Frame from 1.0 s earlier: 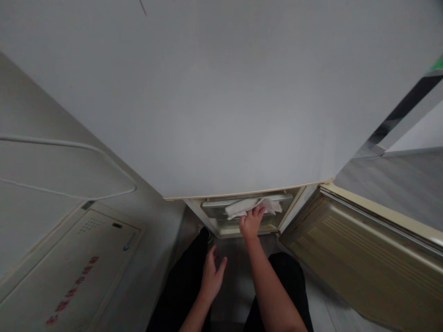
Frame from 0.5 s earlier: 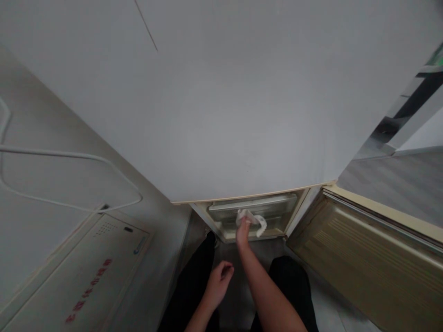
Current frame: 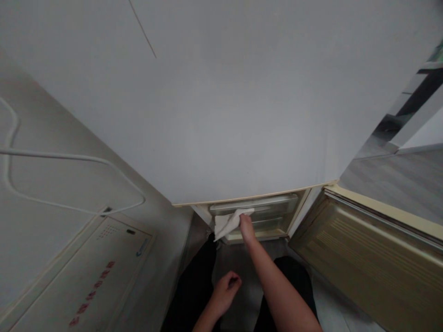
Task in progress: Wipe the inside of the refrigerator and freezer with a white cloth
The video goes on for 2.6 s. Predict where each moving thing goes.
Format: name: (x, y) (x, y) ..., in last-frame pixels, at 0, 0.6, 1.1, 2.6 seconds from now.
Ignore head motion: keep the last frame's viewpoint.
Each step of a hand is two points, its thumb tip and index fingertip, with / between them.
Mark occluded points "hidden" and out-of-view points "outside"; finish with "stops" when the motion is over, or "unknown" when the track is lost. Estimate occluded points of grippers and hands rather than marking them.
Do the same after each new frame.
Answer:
white cloth: (264, 217) (280, 212) (213, 215) (255, 259)
left hand: (240, 280)/(240, 284) (243, 284)/(243, 287) (247, 291)/(246, 293) (266, 252)/(263, 238)

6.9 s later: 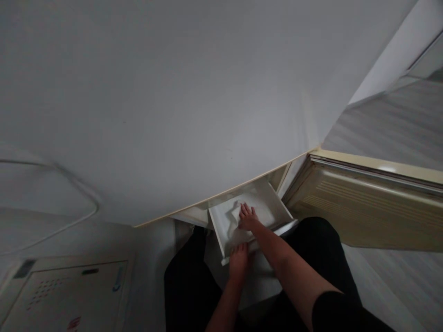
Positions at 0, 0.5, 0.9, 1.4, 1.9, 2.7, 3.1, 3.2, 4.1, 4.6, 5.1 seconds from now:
white cloth: (237, 217) (250, 222) (224, 219) (251, 205) (229, 219) (233, 215) (235, 223) (238, 218) (253, 211) (227, 216) (247, 203)
left hand: (250, 255)/(248, 247) (246, 254)/(244, 251) (228, 238)/(216, 233) (227, 242)/(215, 234) stops
right hand: (239, 228)/(240, 213) (252, 232)/(252, 214) (224, 233)/(220, 218) (249, 207)/(259, 190) (222, 235)/(223, 215) (232, 228)/(235, 210) (237, 242)/(231, 219) (241, 235)/(237, 212) (247, 231)/(251, 207) (224, 237)/(219, 222) (243, 206)/(248, 194)

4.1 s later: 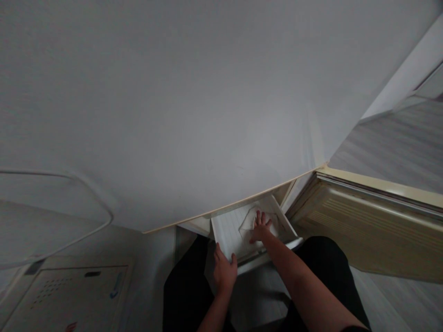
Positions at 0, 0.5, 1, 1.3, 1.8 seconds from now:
white cloth: (256, 223) (230, 226) (251, 214) (226, 228) (258, 218)
right hand: (250, 243)/(255, 219) (226, 248)/(222, 232) (246, 217)/(252, 205) (222, 241)/(223, 236) (258, 242)/(257, 212)

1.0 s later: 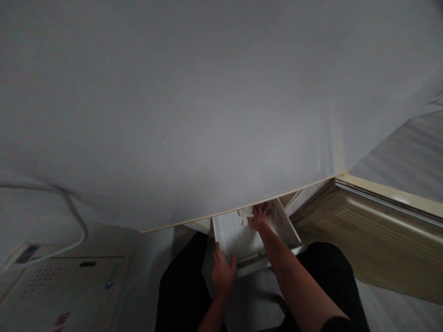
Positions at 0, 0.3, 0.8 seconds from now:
white cloth: (253, 214) (227, 227) (260, 219)
right hand: (249, 217)/(255, 205) (222, 239)/(223, 234) (259, 243)/(260, 212)

